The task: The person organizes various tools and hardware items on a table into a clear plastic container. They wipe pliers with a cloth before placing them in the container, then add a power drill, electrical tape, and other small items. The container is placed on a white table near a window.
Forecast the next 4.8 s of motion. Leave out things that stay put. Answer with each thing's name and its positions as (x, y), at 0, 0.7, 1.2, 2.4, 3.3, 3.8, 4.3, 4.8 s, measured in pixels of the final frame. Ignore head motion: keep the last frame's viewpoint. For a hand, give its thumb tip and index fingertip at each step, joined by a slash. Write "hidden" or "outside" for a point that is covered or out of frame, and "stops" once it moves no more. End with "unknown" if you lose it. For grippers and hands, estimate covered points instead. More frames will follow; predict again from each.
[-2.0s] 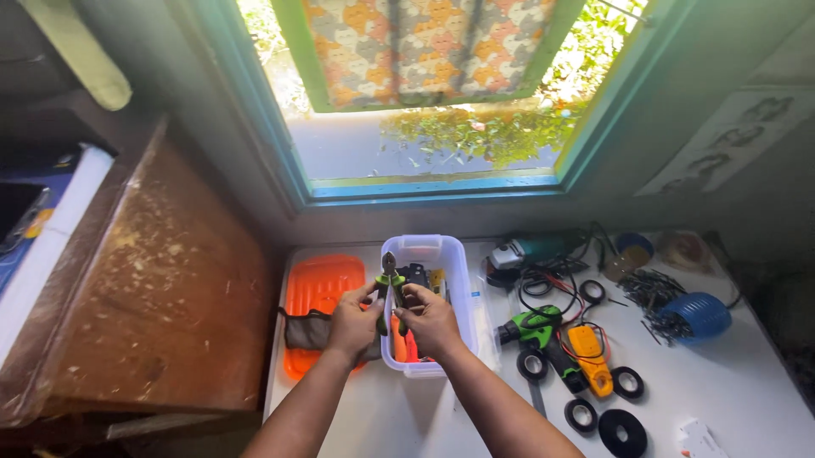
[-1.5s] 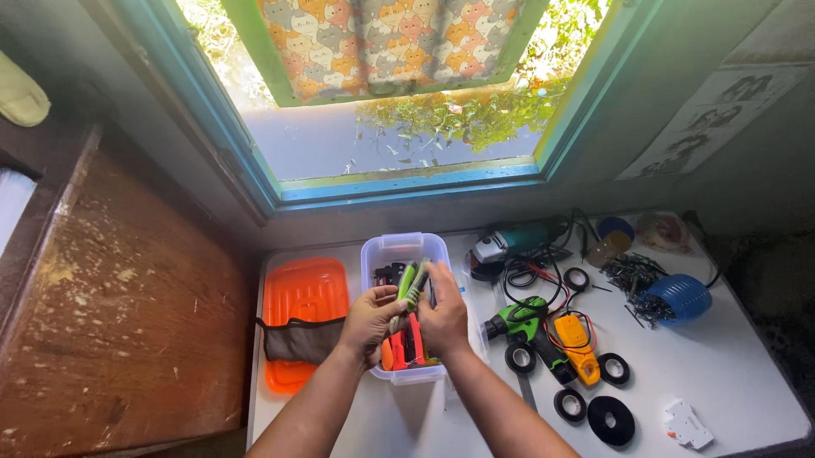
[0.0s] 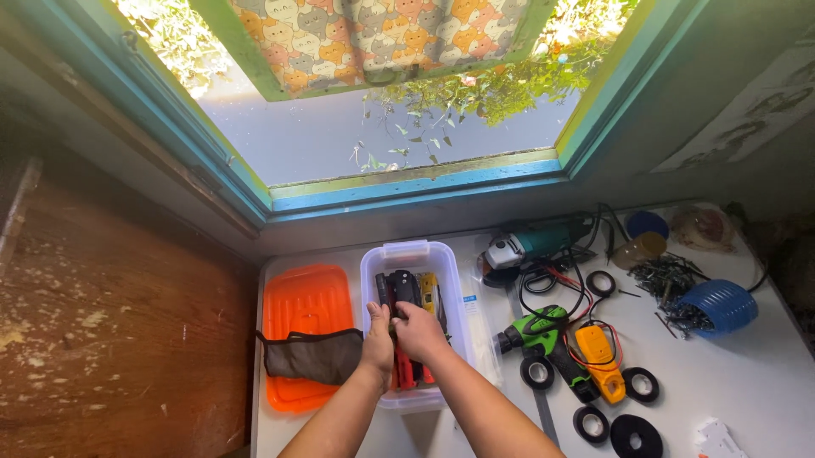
white circuit breaker: (718, 441) (718, 441) (718, 441) (718, 441) (718, 441) (718, 441) (689, 422) (615, 347)
left hand: (368, 304)/(389, 307) (426, 329)/(413, 290) (504, 354)/(494, 309) (587, 381)/(581, 342) (605, 449)/(626, 420) (646, 451)/(649, 426) (679, 436)/(676, 411) (642, 383)/(638, 316)
right hand: (396, 319)/(392, 315) (452, 345)/(463, 313) (530, 362)/(544, 329) (660, 389)/(669, 367) (627, 457)/(662, 421) (702, 455)/(731, 426) (699, 426)/(721, 422) (665, 349)/(655, 340)

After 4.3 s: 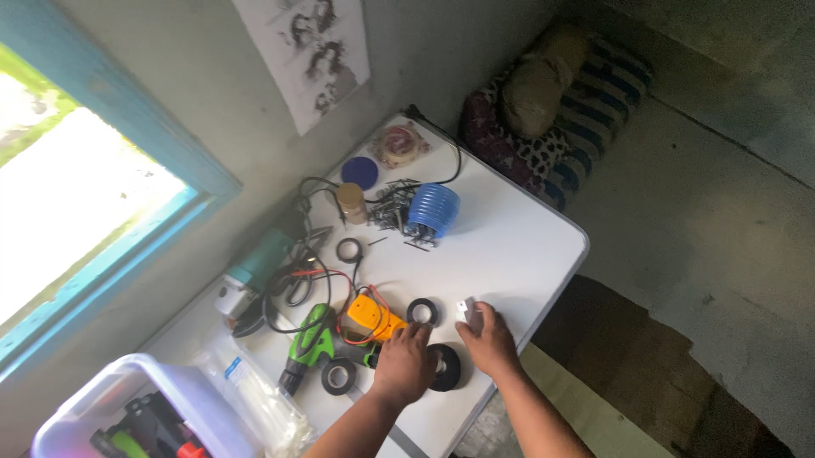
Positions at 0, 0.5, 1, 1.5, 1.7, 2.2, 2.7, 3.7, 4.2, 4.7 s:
white circuit breaker: (469, 314) (342, 327) (206, 421) outside outside outside outside (133, 429) (139, 411) (146, 410)
left hand: (439, 354)/(430, 333) (357, 357)/(315, 303) outside/(168, 421) outside outside outside outside outside/(131, 448) (79, 451)/(146, 415) outside/(142, 414)
right hand: (458, 325)/(474, 305) (343, 321)/(333, 318) (195, 446)/(192, 431) outside outside outside outside outside/(120, 431) (114, 431)/(138, 406) (128, 425)/(158, 409)

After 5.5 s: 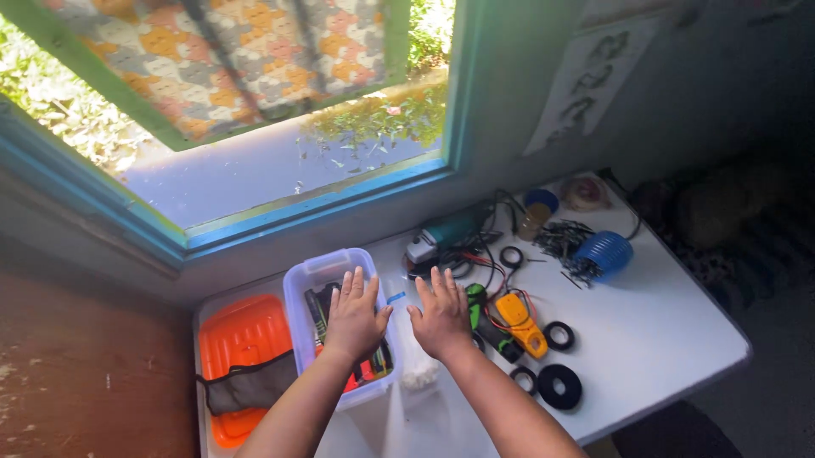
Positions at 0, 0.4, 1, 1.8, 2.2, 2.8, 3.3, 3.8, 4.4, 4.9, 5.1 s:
large black strap roll: (559, 387) (559, 387) (559, 387) (572, 375) (571, 323) (487, 292) (430, 304) (368, 311) (322, 319) (348, 342) (349, 357)
left hand: (391, 309)/(376, 279) (468, 338)/(457, 301) (549, 371)/(547, 336) (555, 392)/(553, 368) (549, 336)/(543, 312) (474, 296)/(466, 272) (411, 304)/(404, 299) (351, 314)/(339, 307) (316, 319)/(303, 300) (343, 346)/(335, 333) (339, 355)/(343, 349)
right hand: (410, 310)/(419, 282) (480, 330)/(491, 303) (584, 373)/(590, 348) (568, 395)/(586, 357) (554, 338)/(591, 301) (503, 304)/(508, 272) (454, 303)/(444, 277) (386, 312)/(379, 284) (328, 315)/(328, 294) (351, 339)/(351, 323) (353, 353)/(353, 342)

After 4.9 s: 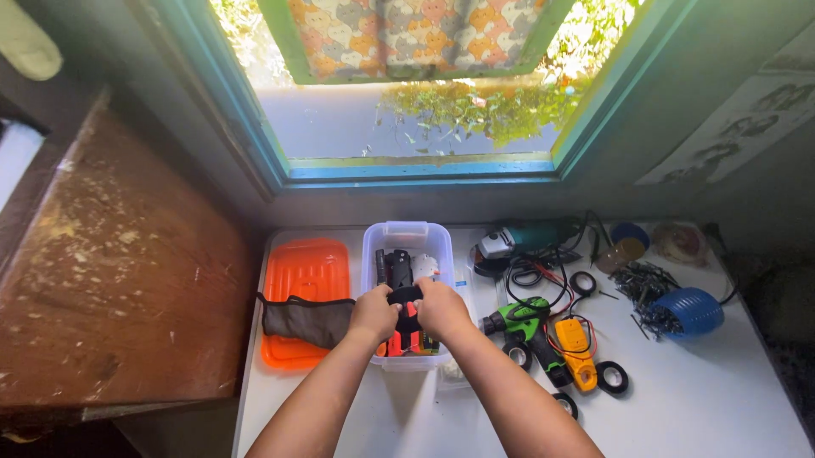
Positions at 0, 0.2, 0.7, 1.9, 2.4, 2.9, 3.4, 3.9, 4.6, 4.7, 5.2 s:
large black strap roll: (406, 305) (404, 319) (408, 327) (402, 264) stops
left hand: (400, 307)/(393, 293) (394, 314)/(397, 310) (396, 319)/(396, 314) (392, 269)/(383, 252) (395, 277)/(393, 256) (393, 264)/(393, 243) (480, 299)/(478, 270) (575, 340)/(582, 313) (532, 365)/(532, 354) (516, 358)/(518, 355) (503, 368)/(501, 338)
right hand: (415, 303)/(416, 289) (414, 317)/(413, 306) (414, 320)/(411, 310) (414, 270)/(421, 257) (415, 266)/(418, 257) (433, 262)/(440, 241) (502, 304)/(512, 277) (596, 341)/(605, 322) (566, 372)/(563, 358) (551, 369)/(550, 371) (508, 373)/(525, 345)

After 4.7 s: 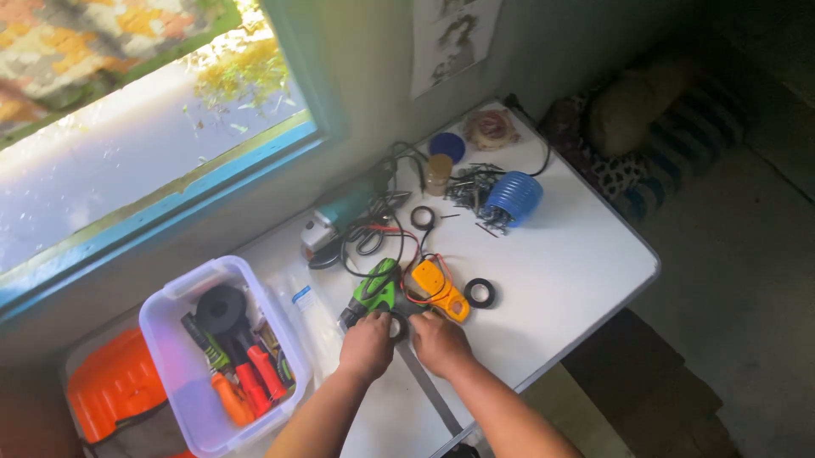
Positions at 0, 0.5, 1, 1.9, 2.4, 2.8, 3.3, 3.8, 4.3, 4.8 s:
black electrical tape roll: (396, 328) (386, 327) (376, 302) (269, 353) (287, 361) (274, 351) (295, 348) (306, 339) (308, 341) (251, 345)
left hand: (384, 338)/(386, 333) (384, 348)/(371, 319) (358, 309)/(358, 296) (239, 373)/(245, 362) (255, 386)/(261, 372) (253, 367)/(252, 349) (276, 362)/(273, 346) (281, 351)/(286, 334) (296, 349)/(302, 342) (235, 362)/(231, 349)
right hand: (416, 331)/(417, 332) (392, 349)/(396, 312) (376, 311)/(378, 301) (316, 304)/(304, 340) (327, 331)/(306, 351) (266, 360)/(256, 348) (289, 351)/(281, 342) (295, 342)/(293, 332) (295, 337)/(290, 340) (247, 387)/(240, 334)

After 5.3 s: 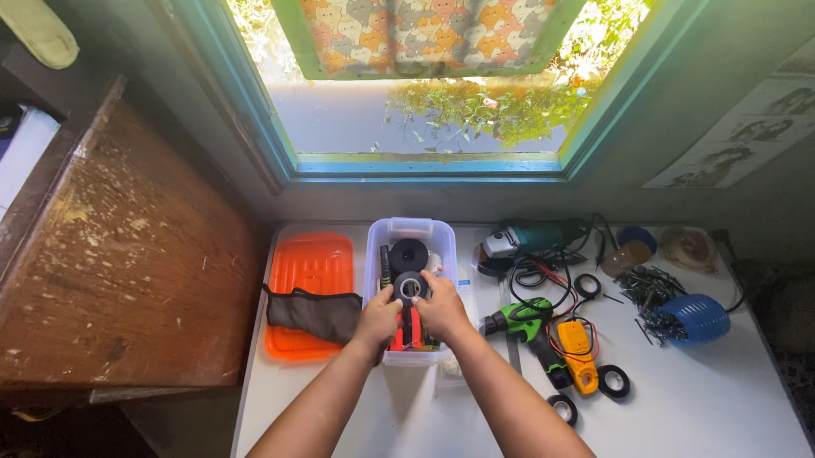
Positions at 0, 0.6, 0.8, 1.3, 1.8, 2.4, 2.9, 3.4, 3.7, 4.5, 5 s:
black electrical tape roll: (410, 288) (409, 255) (410, 251) (406, 245) (406, 249) (406, 249) (410, 249) (414, 249) (417, 250) (446, 239) (438, 241)
left hand: (405, 301)/(399, 284) (402, 263)/(391, 249) (408, 259)/(398, 246) (406, 256)/(396, 240) (405, 280)/(397, 268) (438, 286)/(439, 271) (430, 269)/(432, 253) (409, 273)/(407, 242) (426, 266)/(413, 227) (435, 272)/(434, 260) (420, 270)/(421, 244)
right hand: (415, 299)/(423, 272) (411, 271)/(427, 252) (406, 267)/(420, 249) (436, 255)/(434, 236) (425, 278)/(422, 265) (501, 281)/(502, 270) (500, 271)/(501, 263) (445, 253)/(444, 243) (432, 244)/(437, 236) (451, 238)/(454, 228) (438, 245)/(442, 236)

